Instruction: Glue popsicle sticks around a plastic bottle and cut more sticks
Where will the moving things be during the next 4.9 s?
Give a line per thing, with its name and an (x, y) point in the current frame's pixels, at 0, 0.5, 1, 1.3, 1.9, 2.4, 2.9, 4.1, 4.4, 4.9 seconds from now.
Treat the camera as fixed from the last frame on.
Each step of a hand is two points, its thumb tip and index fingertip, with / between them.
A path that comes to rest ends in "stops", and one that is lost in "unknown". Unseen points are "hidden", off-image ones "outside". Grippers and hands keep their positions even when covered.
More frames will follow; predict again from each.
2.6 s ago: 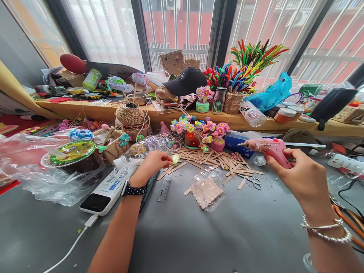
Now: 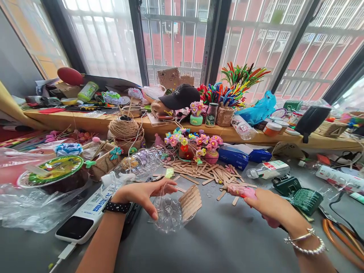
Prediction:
clear cut plastic bottle with glued sticks: (176, 209) (176, 205) (179, 205) (175, 204) (176, 198) (178, 187) (178, 191) stops
wooden popsicle stick: hidden hidden hidden hidden hidden (206, 183) (208, 200) (202, 206) stops
left hand: (156, 221)/(178, 186) (157, 223)/(176, 171) (168, 225)/(182, 176) (163, 223)/(177, 176) (167, 219)/(177, 174) (177, 202)/(177, 167) (209, 204)/(205, 218) (206, 210)/(206, 223) stops

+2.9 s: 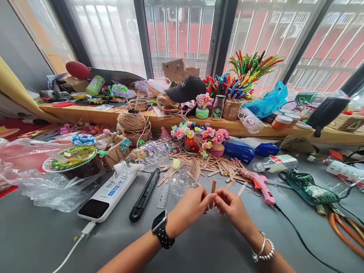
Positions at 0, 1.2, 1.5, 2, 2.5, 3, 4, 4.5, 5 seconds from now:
small silver scissors: (254, 190) (256, 190) (256, 190) (253, 192) (224, 198) (225, 198) (218, 202) stops
wooden popsicle stick: (213, 189) (207, 194) (208, 195) (208, 195) (209, 194) (209, 193) (207, 189) stops
left hand: (215, 193)/(211, 205) (211, 198)/(212, 210) (211, 198)/(212, 210) (211, 197)/(212, 209) (210, 196)/(212, 208) (210, 196)/(212, 207) (207, 191)/(205, 207) (208, 192)/(206, 208) (205, 189)/(207, 202)
right hand: (213, 196)/(212, 201) (251, 193)/(253, 195) (260, 195)/(259, 192) (256, 197)/(256, 199) (231, 207)/(231, 209) (236, 207)/(235, 207) (215, 207)/(219, 219) (212, 211)/(221, 221) (212, 208)/(221, 219)

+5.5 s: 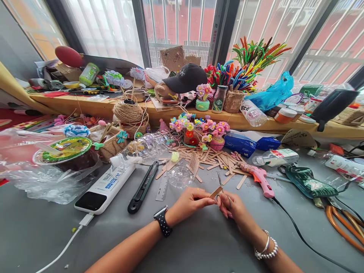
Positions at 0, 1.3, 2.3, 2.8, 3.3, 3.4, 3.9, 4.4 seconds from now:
small silver scissors: (222, 188) (218, 194) (217, 196) stops
wooden popsicle stick: (216, 193) (204, 183) (207, 184) stops
left hand: (215, 200)/(217, 208) (207, 187)/(210, 184) (207, 187)/(210, 197) (207, 186)/(209, 198) (207, 186)/(209, 198) (207, 186)/(209, 198) (208, 187)/(210, 200) (208, 188)/(211, 201)
right hand: (219, 192)/(219, 207) (214, 201)/(221, 211) (212, 203)/(224, 210) (212, 203)/(225, 210) (210, 203)/(225, 210) (210, 203)/(225, 209) (213, 202)/(224, 210) (211, 205)/(224, 209)

